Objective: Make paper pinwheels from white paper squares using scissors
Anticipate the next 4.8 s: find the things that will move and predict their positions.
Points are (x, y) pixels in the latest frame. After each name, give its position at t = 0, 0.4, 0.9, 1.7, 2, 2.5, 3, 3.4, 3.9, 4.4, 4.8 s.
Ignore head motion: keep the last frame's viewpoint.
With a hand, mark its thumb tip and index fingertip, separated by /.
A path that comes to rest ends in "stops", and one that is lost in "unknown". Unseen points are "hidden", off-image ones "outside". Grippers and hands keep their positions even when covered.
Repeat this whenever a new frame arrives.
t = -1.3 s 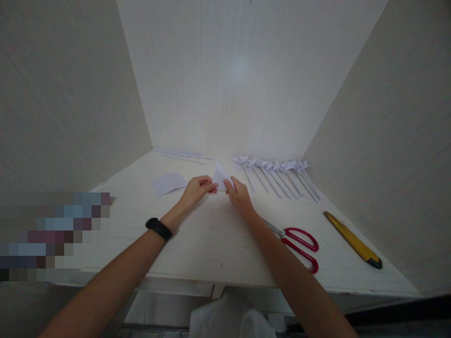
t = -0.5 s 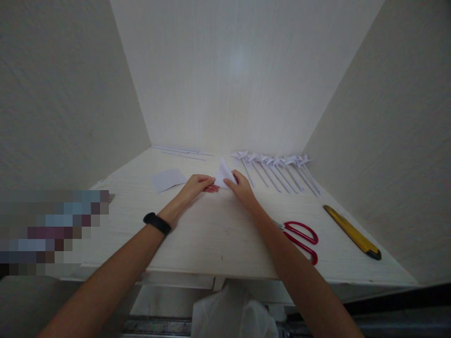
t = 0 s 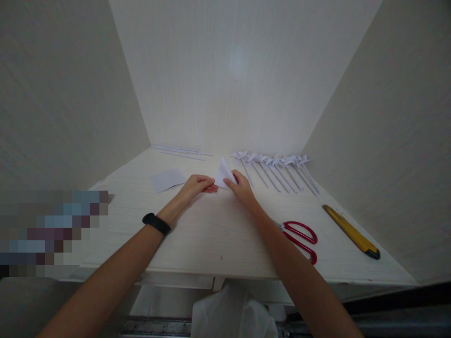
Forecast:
white paper square: (224, 174) (223, 174) (221, 177) (217, 170) (223, 181) (226, 187) (227, 190) (224, 187) (226, 177) (217, 168) (221, 173)
left hand: (217, 179)/(218, 183) (216, 180)/(216, 183) (213, 177)/(213, 177) (208, 172)/(208, 173) (214, 179)/(213, 179) (217, 185)/(216, 184) (217, 187)/(216, 184) (215, 184)/(214, 182) (215, 180)/(215, 178) (209, 174)/(210, 173) (213, 177)/(213, 175)
right hand: (223, 177)/(224, 178) (222, 177)/(223, 178) (223, 176)/(224, 178) (225, 175)/(226, 174) (227, 172)/(227, 172) (228, 171)/(228, 171) (233, 169)/(232, 168) (231, 170)/(230, 170) (226, 175)/(226, 174) stops

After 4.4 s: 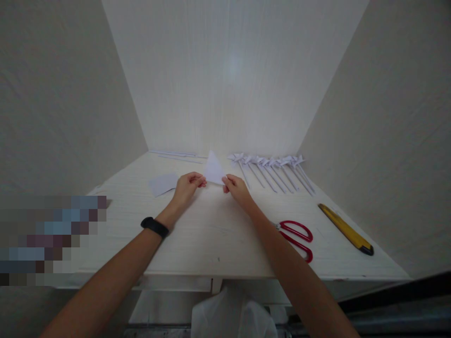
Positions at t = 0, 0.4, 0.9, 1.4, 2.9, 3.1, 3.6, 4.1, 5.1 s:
white paper square: (214, 171) (217, 175) (222, 186) (216, 184) (212, 188) (213, 183) (221, 184) stops
left hand: (206, 177)/(207, 175) (210, 180)/(210, 178) (213, 182)/(214, 181) (208, 177)/(210, 176) (206, 174)/(209, 174) (207, 175)/(210, 175) (215, 184)/(217, 184) (213, 182)/(213, 183) (213, 182)/(211, 186)
right hand: (219, 180)/(219, 179) (220, 179)/(221, 179) (222, 175)/(222, 175) (216, 181)/(215, 180) (221, 186)/(207, 178) (218, 183)/(211, 174) (225, 173)/(225, 173) stops

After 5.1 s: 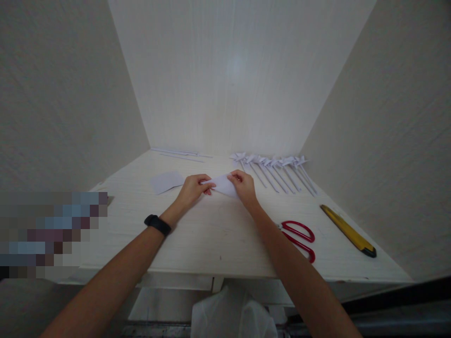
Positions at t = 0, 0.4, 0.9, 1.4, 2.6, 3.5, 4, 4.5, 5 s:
white paper square: (223, 185) (223, 184) (223, 182) (218, 186) (214, 181) (214, 178) (214, 185) (216, 185) (216, 181)
left hand: (215, 181)/(213, 185) (214, 179)/(214, 181) (209, 174)/(211, 176) (202, 170)/(204, 170) (206, 172)/(205, 177) (210, 173)/(212, 176) (204, 170)/(207, 171) (205, 171)/(207, 171) (210, 174)/(212, 173)
right hand: (226, 174)/(227, 173) (227, 173)/(227, 173) (228, 172)/(228, 173) (223, 174)/(225, 179) (218, 172)/(225, 176) (222, 172)/(225, 179) (222, 175)/(224, 183) (222, 174)/(224, 181) (219, 177)/(218, 177)

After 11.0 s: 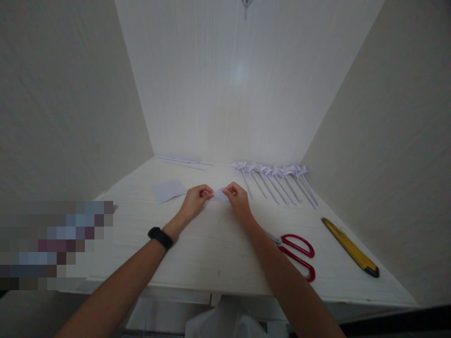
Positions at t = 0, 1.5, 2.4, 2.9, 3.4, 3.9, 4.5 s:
left hand: (214, 192)/(214, 189) (220, 203)/(219, 196) (218, 205)/(217, 198) (216, 198)/(215, 194) (214, 190)/(216, 187) (221, 195)/(219, 185) (218, 194)/(216, 184)
right hand: (222, 188)/(222, 186) (217, 194)/(218, 194) (217, 196)/(218, 194) (220, 193)/(220, 191) stops

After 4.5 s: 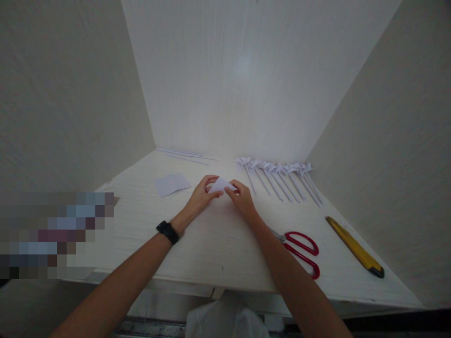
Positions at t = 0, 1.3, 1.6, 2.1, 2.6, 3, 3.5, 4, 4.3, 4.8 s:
white paper square: (221, 186) (224, 184) (227, 182) (221, 182) (216, 187) (212, 189) (223, 215) (208, 226) (213, 235) (228, 216)
red-handled scissors: (291, 245) (291, 245) (291, 245) (291, 245) (291, 245) (291, 245) (291, 245) (287, 239) (285, 242) (298, 333)
left hand: (222, 189)/(220, 179) (220, 186)/(220, 181) (219, 185)/(219, 181) (213, 180)/(214, 178) (216, 184)/(217, 182) (211, 182)/(212, 180) (212, 208)/(214, 203) (194, 218)/(194, 214) (196, 220)/(198, 212) (205, 223)/(206, 215)
right hand: (223, 187)/(223, 186) (227, 183)/(228, 181) (229, 182)/(228, 179) (226, 184)/(226, 181) (221, 187)/(220, 186) (226, 186)/(225, 184) (234, 207)/(234, 201) (298, 257)/(298, 248) (294, 258)/(298, 253) outside

